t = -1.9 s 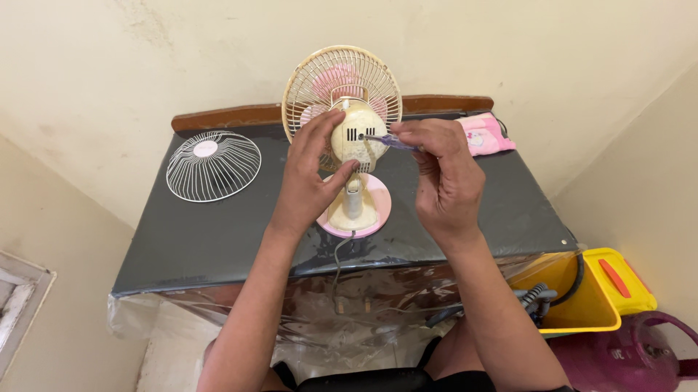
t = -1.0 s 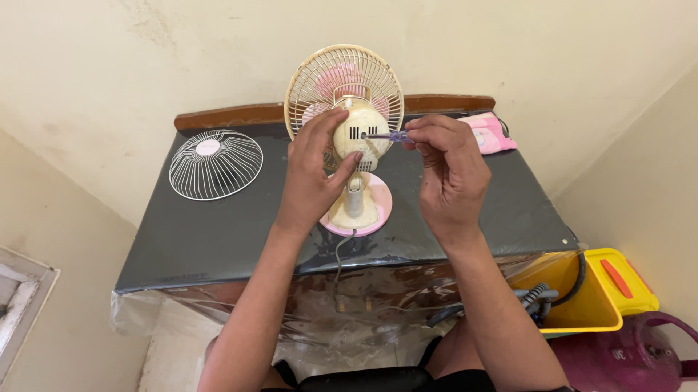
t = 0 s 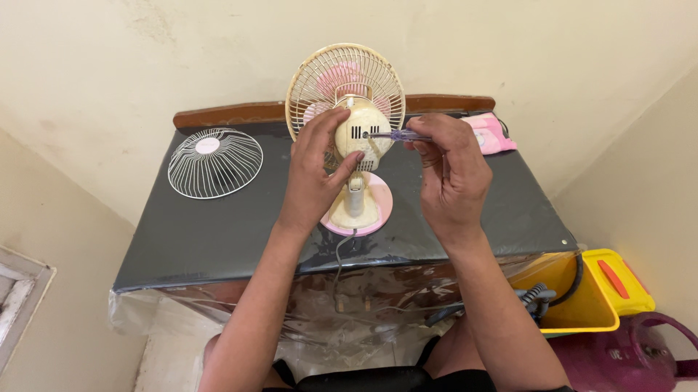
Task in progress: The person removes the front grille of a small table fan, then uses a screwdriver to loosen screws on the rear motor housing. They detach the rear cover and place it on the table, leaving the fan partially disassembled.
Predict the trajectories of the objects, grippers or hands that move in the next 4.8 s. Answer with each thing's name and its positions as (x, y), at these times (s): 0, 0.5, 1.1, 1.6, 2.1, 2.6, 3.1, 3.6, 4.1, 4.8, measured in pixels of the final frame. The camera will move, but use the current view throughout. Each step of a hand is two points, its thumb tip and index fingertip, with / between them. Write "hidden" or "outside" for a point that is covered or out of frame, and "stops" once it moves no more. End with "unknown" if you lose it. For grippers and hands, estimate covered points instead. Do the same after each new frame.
right hand: (418, 139)/(417, 123) (403, 140)/(411, 122) (400, 147)/(411, 127) (400, 143)/(408, 124) (399, 142)/(409, 120) (400, 138)/(407, 117) (402, 152)/(413, 125) (424, 134)/(427, 117) (414, 142)/(423, 134) (418, 139)/(433, 132)

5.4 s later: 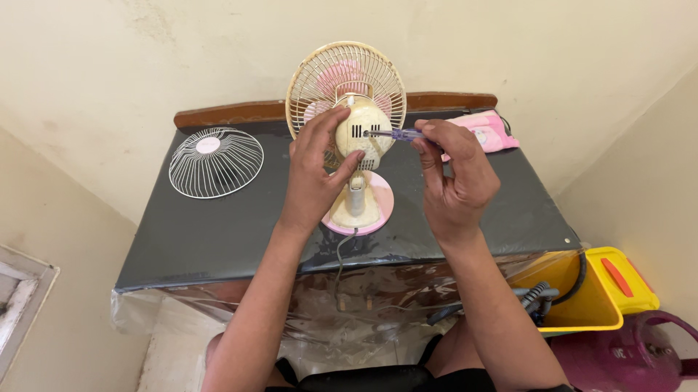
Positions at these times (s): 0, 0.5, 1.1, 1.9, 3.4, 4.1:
purple-handled screwdriver: (401, 134) (399, 134) (388, 151) (398, 130) (392, 131) (398, 128)
right hand: (416, 136)/(428, 128) (421, 134)/(427, 133) (398, 163)/(401, 163) (422, 129)/(422, 122) (413, 130)/(403, 126) (401, 134)/(412, 116)

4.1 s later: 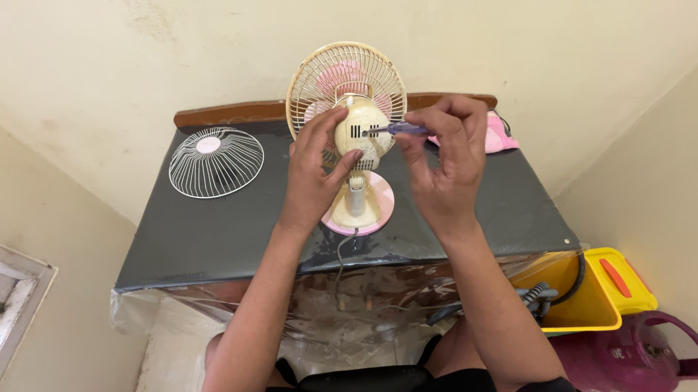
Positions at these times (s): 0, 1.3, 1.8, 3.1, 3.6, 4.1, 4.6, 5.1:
purple-handled screwdriver: (398, 128) (405, 123) (403, 122) (393, 134) (402, 130) (397, 134) (411, 119) (389, 145)
right hand: (401, 135)/(412, 118) (411, 126)/(424, 105) (417, 123)/(425, 101) (399, 137)/(404, 122) (425, 127)/(412, 106) (409, 125)/(406, 113) (443, 99)/(433, 93) (400, 155)/(397, 157)

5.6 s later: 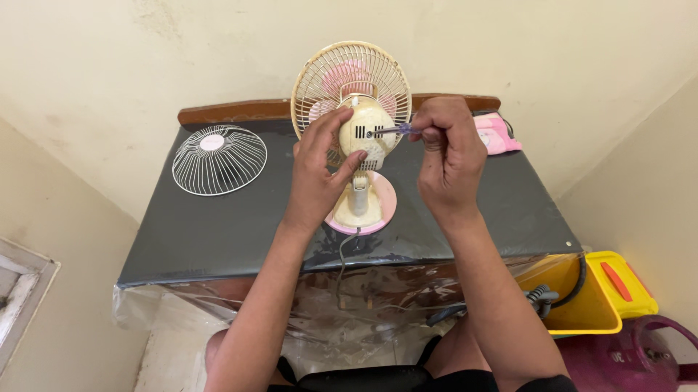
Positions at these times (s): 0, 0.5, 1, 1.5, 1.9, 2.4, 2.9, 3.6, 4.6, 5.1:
purple-handled screwdriver: (406, 128) (398, 136) (401, 130) (431, 147) (426, 164) (460, 141) (471, 102) (468, 96) (451, 103) (481, 120)
cream and pink table fan: (361, 131) (361, 130) (361, 130) (361, 129) (364, 129) (362, 127) (369, 122) (365, 120) (375, 118) (371, 120)
left hand: (367, 155)/(348, 112) (367, 155)/(348, 112) (367, 155)/(348, 110) (368, 161)/(348, 113) (370, 172)/(347, 110) (360, 170)/(342, 110) (359, 169)/(355, 121) (355, 168)/(345, 121) (392, 162)/(356, 103) (392, 171)/(354, 106)
right hand: (424, 120)/(419, 121) (421, 144)/(411, 138) (418, 125)/(417, 121) (464, 129)/(459, 124) (432, 136)/(422, 125) (491, 129)/(478, 132) (462, 116)/(461, 110) (440, 123)/(439, 118) (459, 104)/(450, 105) (512, 112)/(503, 109)

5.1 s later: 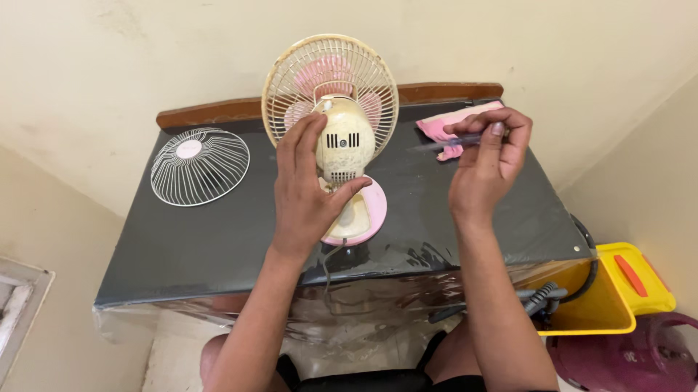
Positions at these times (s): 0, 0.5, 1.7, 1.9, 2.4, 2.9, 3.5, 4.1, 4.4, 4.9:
purple-handled screwdriver: (454, 142) (411, 182) (435, 231) (433, 237) (430, 240) (392, 274) stops
left hand: (370, 186)/(321, 119) (356, 190)/(321, 121) (407, 231)/(409, 219) (410, 231)/(410, 231) (409, 230)/(415, 226) (378, 235)/(376, 219) (341, 189)/(312, 118) (338, 185)/(326, 111) (345, 185)/(326, 110) (350, 188)/(328, 109)
right hand: (500, 118)/(491, 115) (441, 168)/(440, 163) (457, 227)/(457, 213) (456, 228)/(456, 217) (458, 222)/(456, 211) (445, 222)/(450, 195) (363, 194)/(387, 110) (361, 191)/(381, 111) (362, 191)/(386, 111) (364, 189)/(386, 106)

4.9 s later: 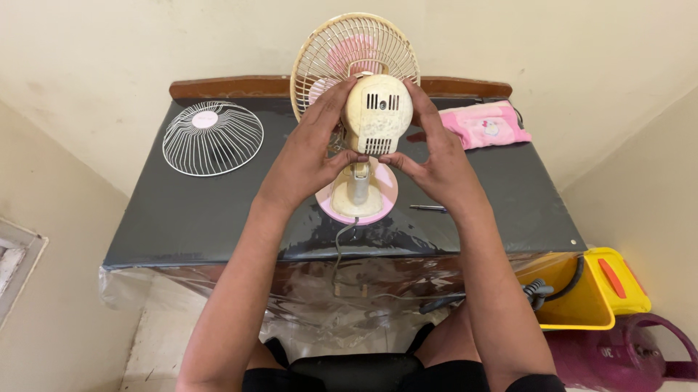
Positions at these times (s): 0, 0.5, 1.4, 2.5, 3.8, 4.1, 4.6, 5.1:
left hand: (365, 160)/(354, 78) (369, 159)/(356, 80) (369, 162)/(358, 72) (354, 86)/(358, 66) (365, 76)/(365, 71) (369, 73)/(368, 68) (368, 73)/(368, 69) (358, 111)/(350, 80)
right hand: (378, 162)/(408, 81) (381, 158)/(411, 83) (380, 161)/(410, 84) (379, 76)/(376, 80) (371, 73)/(373, 78) (375, 72)/(374, 77) (376, 73)/(372, 79) (400, 100)/(390, 75)

